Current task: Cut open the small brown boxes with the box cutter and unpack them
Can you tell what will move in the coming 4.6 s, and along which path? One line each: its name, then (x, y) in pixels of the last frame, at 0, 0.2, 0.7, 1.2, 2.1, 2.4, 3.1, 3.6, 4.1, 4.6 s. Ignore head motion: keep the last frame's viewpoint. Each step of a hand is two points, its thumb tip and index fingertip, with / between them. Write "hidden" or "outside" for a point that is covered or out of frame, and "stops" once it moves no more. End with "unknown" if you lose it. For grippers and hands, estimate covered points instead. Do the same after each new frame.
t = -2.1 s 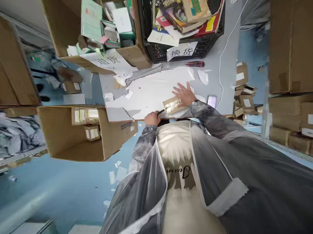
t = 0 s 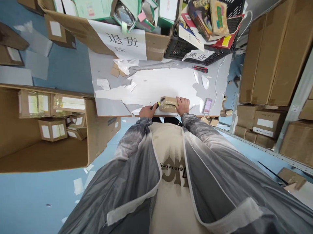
black and yellow box cutter: (157, 105) (157, 105) (158, 106) (157, 109) (155, 111) (156, 108) (154, 107) (152, 107) (152, 108) (155, 108)
left hand: (156, 103)/(153, 112) (156, 104)/(153, 112) (157, 107)/(154, 115) (158, 109)/(152, 116) (155, 110)/(150, 119) (157, 107)/(152, 114) (153, 105)/(153, 114) (152, 107)/(151, 115) (152, 108)/(150, 117) (155, 109)/(154, 117)
right hand: (175, 105)/(176, 97) (175, 104)/(176, 97) (175, 103)/(177, 97) (176, 95)/(176, 97) (172, 111)/(171, 104) (172, 111)/(170, 104) (167, 109)/(167, 101) (165, 109)/(165, 102) (164, 110)/(165, 101) (166, 110)/(169, 101)

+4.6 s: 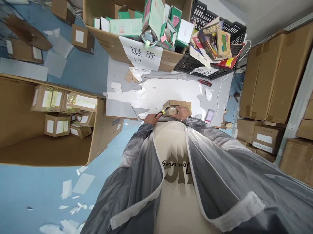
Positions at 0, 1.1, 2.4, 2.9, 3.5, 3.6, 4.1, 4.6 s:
small brown cardboard box: (177, 109) (178, 108) (174, 98) (174, 97) (174, 106) (174, 109) (175, 116) hidden
black and yellow box cutter: (161, 114) (161, 111) (159, 108) (160, 107) (162, 110) (162, 112) (164, 117) (164, 120)
left hand: (161, 114)/(158, 122) (160, 112)/(156, 119) (158, 108)/(158, 118) (159, 107)/(159, 116) (162, 111)/(158, 117) (163, 112)/(160, 121) (165, 117)/(160, 125) (166, 121)/(158, 128)
right hand: (171, 116)/(174, 108) (178, 105)/(184, 107) (175, 102)/(172, 94) (175, 101)/(168, 94) (173, 106)/(172, 101) (173, 108)/(172, 103) (176, 115)/(174, 110) unknown

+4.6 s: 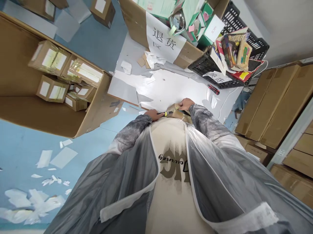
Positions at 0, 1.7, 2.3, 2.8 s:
small brown cardboard box: hidden (183, 109) (185, 106) (189, 105)
black and yellow box cutter: (164, 114) (166, 101) (167, 107) (171, 108)
left hand: (166, 115)/(156, 120) (163, 102)/(159, 108) (164, 108)/(159, 110) (166, 110)/(161, 112)

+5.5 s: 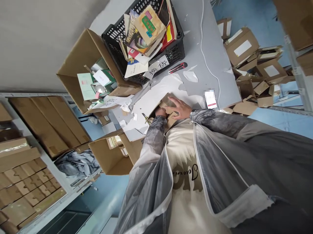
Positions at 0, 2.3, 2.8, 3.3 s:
small brown cardboard box: (170, 109) (152, 103) stops
green and white product carton: hidden (158, 151) (145, 133) (137, 122)
left hand: (168, 113)/(166, 110) (158, 170)/(149, 149) unknown
right hand: (173, 117)/(165, 107) (167, 129)/(164, 130) unknown

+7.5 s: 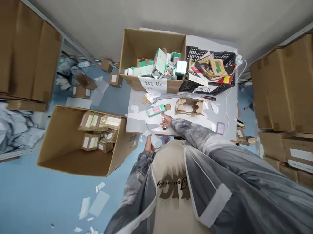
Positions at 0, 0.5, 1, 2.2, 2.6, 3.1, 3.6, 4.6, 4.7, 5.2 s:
green and white product carton: (156, 110) (160, 119) (164, 129) (205, 134) (209, 132) (210, 129) (204, 126) (193, 127) (192, 127) (183, 126)
pale blue bottle with metal lid: (154, 139) (146, 163) (135, 141) (187, 135) (193, 131) (204, 128) (192, 120) (192, 128) (183, 125) hidden
left hand: (152, 134)/(155, 137) (143, 158)/(147, 159) (133, 140)/(133, 137) (203, 137)/(193, 122) (205, 134)/(195, 121) (217, 134)/(204, 122) (226, 133)/(203, 104) (195, 116)/(184, 100) (174, 114)/(171, 101) (180, 133)/(181, 116)

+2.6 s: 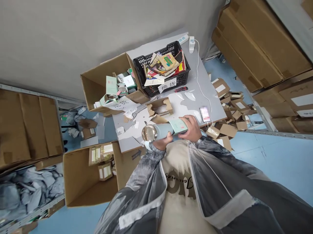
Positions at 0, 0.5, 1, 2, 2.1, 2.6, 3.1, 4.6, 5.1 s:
green and white product carton: (178, 125) (179, 122) (175, 121) (161, 128) (160, 128) (145, 133) (142, 138) (168, 120) (147, 111)
pale blue bottle with metal lid: (158, 132) (164, 126) (160, 122) (152, 131) (151, 130) hidden hidden hidden hidden
left hand: (169, 131)/(159, 122) (176, 127)/(166, 120) (152, 130)/(139, 109) (131, 124)/(131, 111) (118, 130)/(123, 116) (127, 144)/(134, 127) (128, 151)/(131, 130) (172, 122)/(156, 111) (152, 115)/(135, 108)
right hand: (178, 133)/(177, 118) (179, 130)/(176, 115) (178, 128)/(173, 114) (166, 133)/(156, 122) (165, 133)/(155, 122) (155, 138)/(147, 126) (153, 143)/(145, 129) (173, 111)/(171, 113) (172, 105)/(167, 108)

